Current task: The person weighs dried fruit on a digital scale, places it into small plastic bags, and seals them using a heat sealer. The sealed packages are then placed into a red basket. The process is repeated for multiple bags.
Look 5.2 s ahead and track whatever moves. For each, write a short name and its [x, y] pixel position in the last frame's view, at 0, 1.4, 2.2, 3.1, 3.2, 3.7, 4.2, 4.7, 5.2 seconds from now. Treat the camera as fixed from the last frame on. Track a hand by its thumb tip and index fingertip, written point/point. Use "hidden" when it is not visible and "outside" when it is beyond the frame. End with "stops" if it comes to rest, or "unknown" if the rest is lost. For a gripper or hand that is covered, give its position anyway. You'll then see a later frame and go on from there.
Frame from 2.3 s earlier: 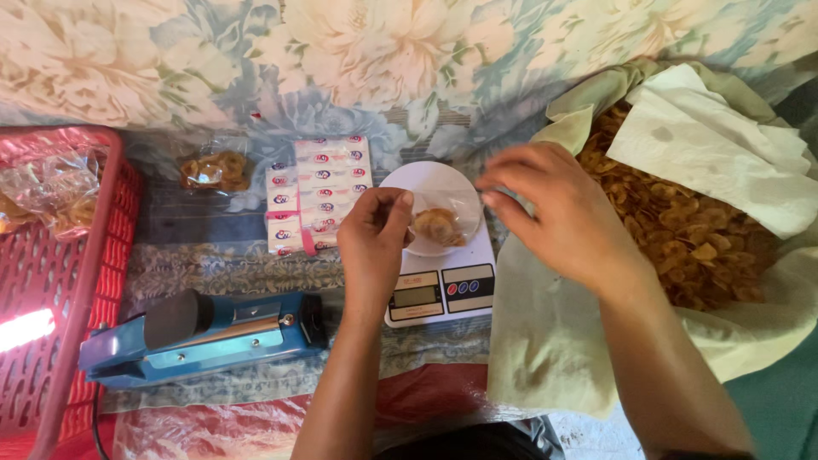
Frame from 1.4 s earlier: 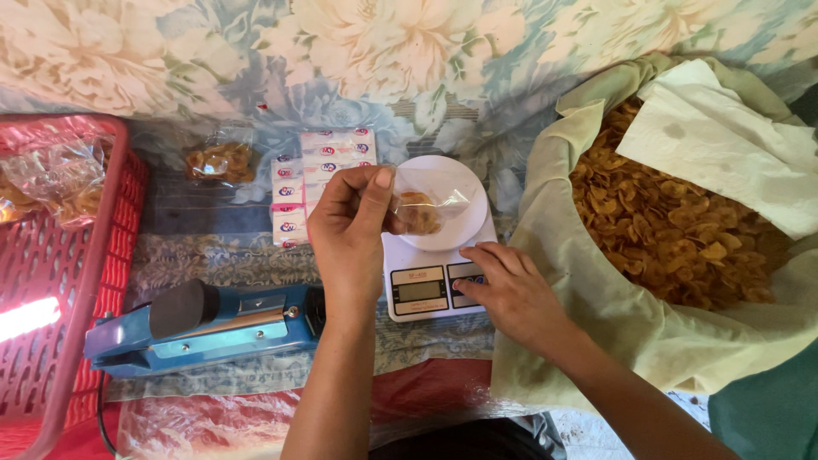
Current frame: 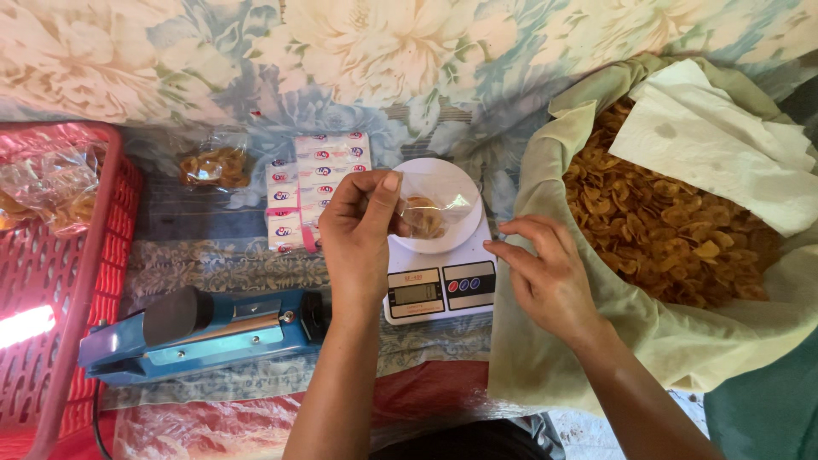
small clear plastic bag of dried fruit: [427, 215] [426, 211] [415, 252] [409, 263] [409, 263] [408, 250] [403, 239] [429, 187] [435, 177]
left hand: [389, 179]/[395, 184] [399, 196]/[400, 194] [385, 224]/[372, 203] [411, 335]/[387, 273] [411, 320]/[390, 272] [407, 296]/[400, 288] [413, 277]/[409, 266] [407, 173]/[405, 169] [407, 141]/[398, 119]
right hand: [518, 263]/[490, 247] [454, 231]/[453, 181] [456, 239]/[456, 205] [424, 331]/[437, 262] [423, 326]/[434, 266] [426, 313]/[432, 281] [435, 296]/[436, 273] [457, 173]/[458, 160] [466, 144]/[464, 119]

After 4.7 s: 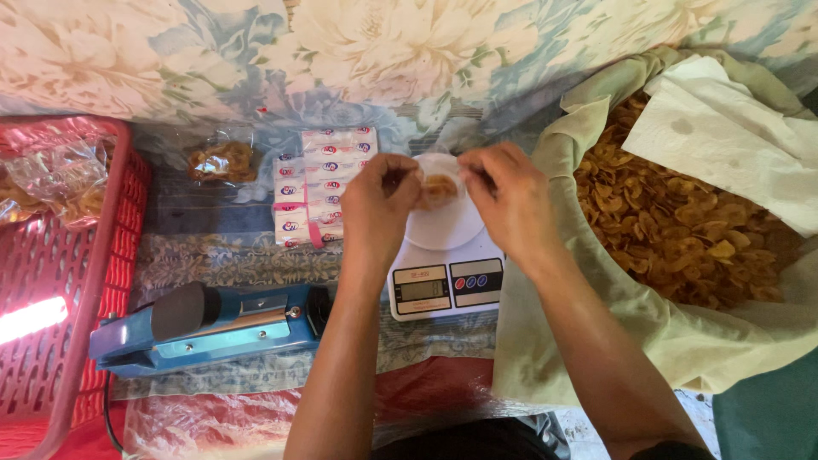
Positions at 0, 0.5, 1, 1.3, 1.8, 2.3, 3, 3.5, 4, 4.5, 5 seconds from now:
left hand: [416, 174]/[414, 170] [416, 141]/[407, 119] [412, 175]/[408, 153] [416, 214]/[411, 192] [418, 227]/[397, 203] [398, 216]/[384, 196] [438, 238]/[400, 188] [428, 230]/[407, 190] [432, 230]/[408, 189] [413, 234]/[369, 178] [417, 235]/[372, 182]
right hand: [466, 174]/[467, 161] [476, 145]/[474, 119] [476, 168]/[476, 148] [475, 205]/[476, 183] [480, 223]/[484, 199] [540, 198]/[542, 181] [464, 247]/[453, 231] [447, 216]/[449, 198] [450, 223]/[451, 217] [687, 194]/[715, 163] [636, 200]/[656, 170]

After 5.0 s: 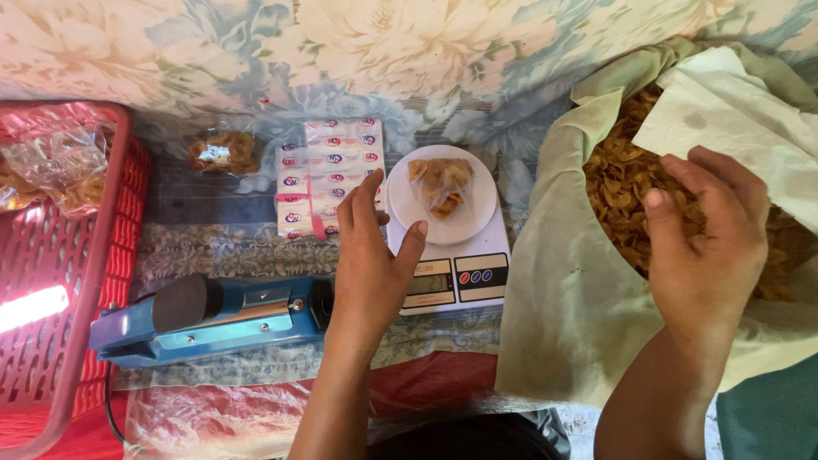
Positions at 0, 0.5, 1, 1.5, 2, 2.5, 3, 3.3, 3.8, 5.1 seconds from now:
left hand: [422, 229]/[376, 173] [420, 233]/[384, 189] [419, 234]/[382, 188] [433, 235]/[399, 187] [416, 230]/[389, 186] [416, 236]/[389, 192] [396, 226]/[374, 183] [398, 229]/[375, 183] [447, 233]/[393, 181] [397, 165]/[405, 162]
right hand: [651, 196]/[673, 165] [527, 227]/[535, 207] [662, 171]/[665, 165] [611, 187]/[627, 174] [575, 200]/[571, 189] [443, 210]/[449, 206] [552, 233]/[552, 216] [612, 217]/[620, 196] [506, 287]/[486, 272] [480, 296]/[464, 283]

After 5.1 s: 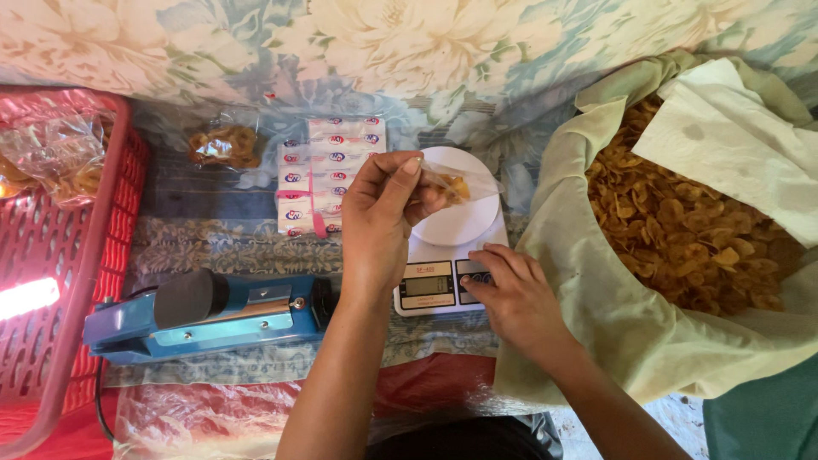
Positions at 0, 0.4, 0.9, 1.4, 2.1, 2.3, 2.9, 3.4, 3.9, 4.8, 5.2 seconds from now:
small clear plastic bag of dried fruit: [447, 187] [455, 209] [456, 211] [456, 208] [448, 214] [450, 217] [449, 212] [451, 214] [450, 211] [444, 252] [408, 275]
left hand: [410, 164]/[417, 161] [428, 184]/[439, 177] [440, 201]/[394, 150] [445, 208]/[442, 203] [453, 233]/[437, 184] [447, 223]/[435, 195] [446, 236]/[430, 176] [432, 196]/[427, 198] [428, 188]/[418, 197] [435, 231]/[428, 220] [389, 248]/[383, 243]
right hand: [483, 297]/[468, 284] [485, 247]/[493, 205] [476, 193]/[476, 191] [481, 192]/[481, 179] [465, 225]/[467, 197] [473, 210]/[475, 199] [479, 209]/[475, 200] [483, 201]/[478, 196] [461, 237]/[457, 205] [478, 221]/[453, 215] [440, 247]/[398, 234]

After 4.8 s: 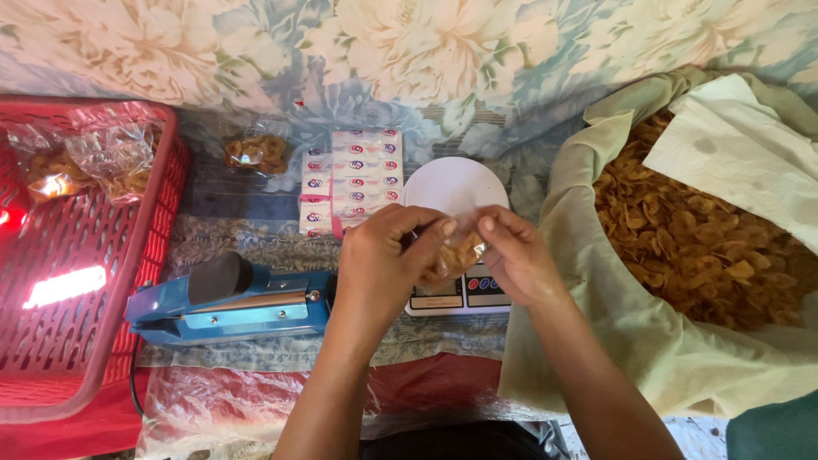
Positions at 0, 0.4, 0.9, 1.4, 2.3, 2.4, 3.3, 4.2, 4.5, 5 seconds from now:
small clear plastic bag of dried fruit: [456, 250] [421, 271] [307, 274] [228, 261] [239, 264] [230, 261] [228, 263] [228, 264] [226, 264] [236, 262]
left hand: [446, 226]/[440, 217] [404, 241]/[398, 237] [277, 324]/[274, 313] [199, 341]/[225, 333] [215, 325]/[232, 325] [217, 322]/[236, 324] [205, 326]/[222, 330] [231, 327]/[252, 328] stops
right hand: [490, 222]/[467, 217] [453, 246]/[413, 234] [299, 257]/[288, 249] [220, 260]/[211, 255] [298, 306]/[305, 274] [279, 327]/[277, 292] [277, 323]/[252, 312] [287, 328]/[259, 320] [294, 328]/[273, 312] [294, 313]/[284, 287]

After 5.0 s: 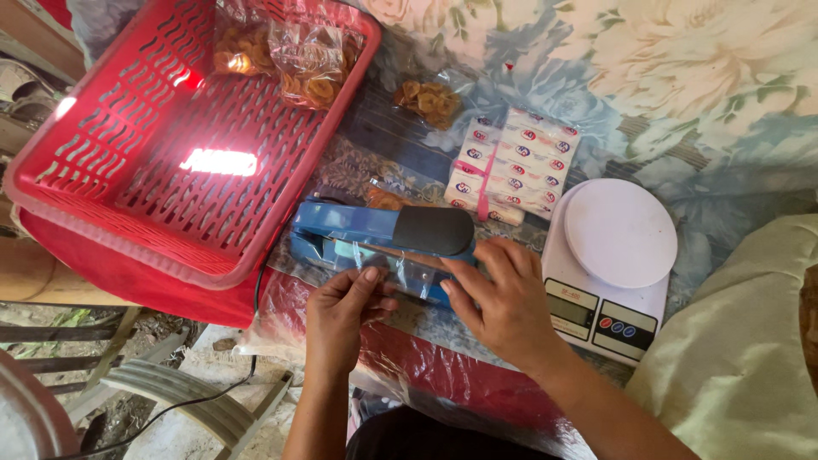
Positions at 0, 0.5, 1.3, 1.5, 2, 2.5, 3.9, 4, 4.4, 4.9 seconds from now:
small clear plastic bag of dried fruit: [390, 207] [386, 208] [378, 262] [378, 248] [377, 214] stops
right hand: [443, 288]/[445, 259] [503, 198]/[493, 173] [355, 244]/[350, 179] [363, 241]/[359, 182] [374, 234]/[373, 188] [385, 230]/[376, 191] [386, 231]/[375, 185] [387, 230]/[376, 184] [385, 233]/[374, 188] [382, 227]/[382, 186]

